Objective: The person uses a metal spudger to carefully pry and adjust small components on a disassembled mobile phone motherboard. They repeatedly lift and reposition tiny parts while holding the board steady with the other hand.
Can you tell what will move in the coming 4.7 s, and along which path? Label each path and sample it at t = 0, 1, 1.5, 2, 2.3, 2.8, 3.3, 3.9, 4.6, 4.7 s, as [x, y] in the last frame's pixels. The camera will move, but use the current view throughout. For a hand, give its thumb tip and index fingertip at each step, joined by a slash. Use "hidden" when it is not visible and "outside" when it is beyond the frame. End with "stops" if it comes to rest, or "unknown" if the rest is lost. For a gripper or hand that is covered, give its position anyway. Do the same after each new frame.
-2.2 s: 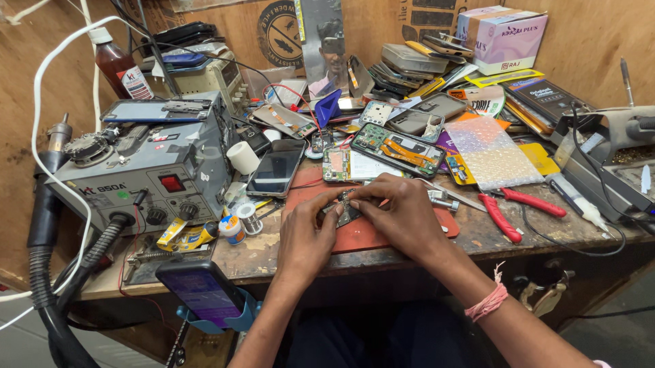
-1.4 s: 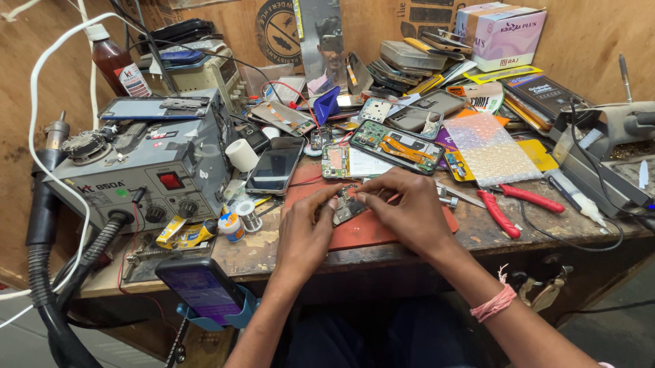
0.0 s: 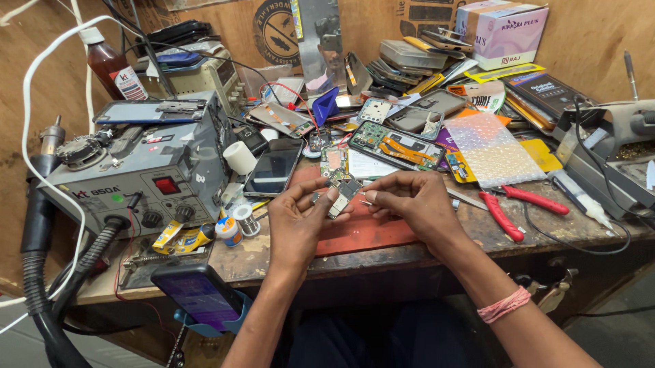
thin flat metal spudger: hidden hidden hidden hidden hidden hidden [390, 211] [406, 199] [425, 185] [418, 174]
right hand: [372, 196]/[367, 190] [367, 195]/[362, 191] [364, 197]/[363, 193] [364, 200]/[361, 195] [365, 201]/[361, 195] [364, 202]/[360, 197] [384, 182]/[380, 175] [388, 191]/[395, 188] [395, 183]/[394, 181] [397, 185]/[397, 184]

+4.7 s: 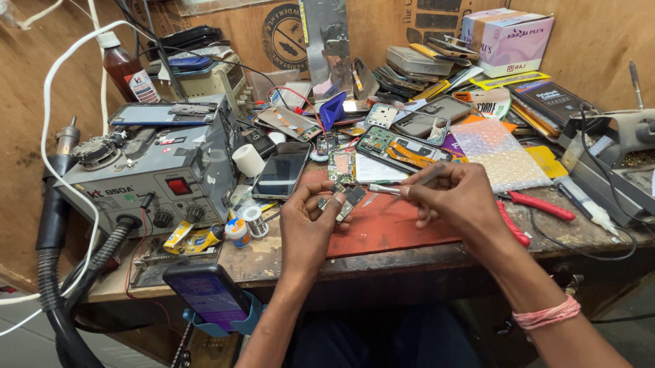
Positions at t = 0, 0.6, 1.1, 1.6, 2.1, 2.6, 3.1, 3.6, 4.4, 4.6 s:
thin flat metal spudger: [428, 178] [423, 187] [425, 195] [424, 196] [423, 202] [419, 202] stops
left hand: [341, 195]/[335, 184] [353, 205]/[347, 184] stops
right hand: [407, 189]/[407, 187] [394, 193]/[390, 189] [392, 201]/[389, 192] [394, 202]/[388, 193] [390, 205]/[387, 196] stops

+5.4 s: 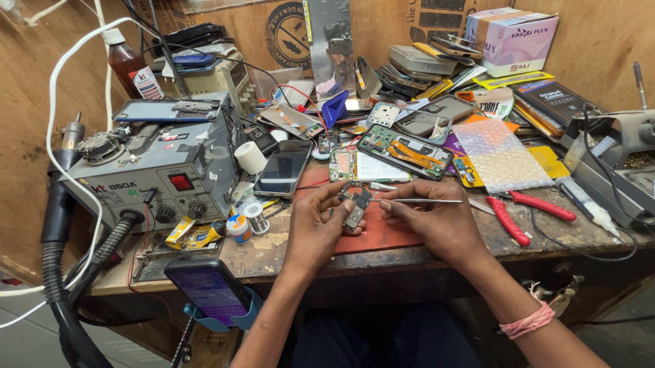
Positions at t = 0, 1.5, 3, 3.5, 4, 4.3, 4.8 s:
right hand: [388, 203]/[384, 199] [395, 200]/[392, 188] stops

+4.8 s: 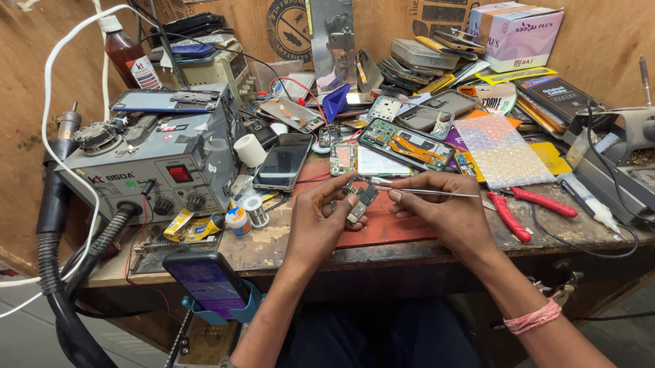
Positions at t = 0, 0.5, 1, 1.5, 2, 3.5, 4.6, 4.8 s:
left hand: [355, 197]/[356, 172] [355, 196]/[354, 173] [356, 197]/[357, 173] [357, 198]/[358, 173] [355, 197]/[356, 173] [362, 199]/[361, 176] [351, 199]/[366, 181] [352, 198]/[366, 182]

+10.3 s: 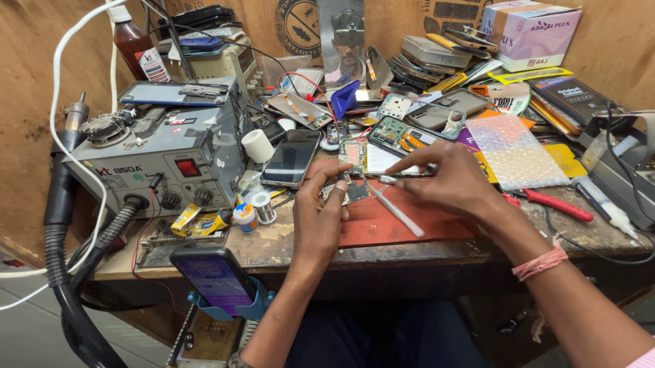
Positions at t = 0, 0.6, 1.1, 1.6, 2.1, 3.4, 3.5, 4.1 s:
phone motherboard: [349, 191] [357, 194] [348, 193] [364, 212] stops
thick-handled metal precision tool: [394, 182] [419, 158] [418, 165] [417, 173] [432, 179] [426, 189] [426, 185] [414, 161]
left hand: [344, 184]/[351, 168] [353, 189]/[360, 175] [343, 180]/[348, 164] [381, 205]/[370, 192] stops
right hand: [397, 186]/[393, 169] [397, 156]/[406, 150] [399, 188]/[407, 186] [413, 158]/[408, 180] [400, 189]/[397, 184] [394, 196]/[391, 191] [397, 199]/[395, 202] [427, 161]/[433, 162]

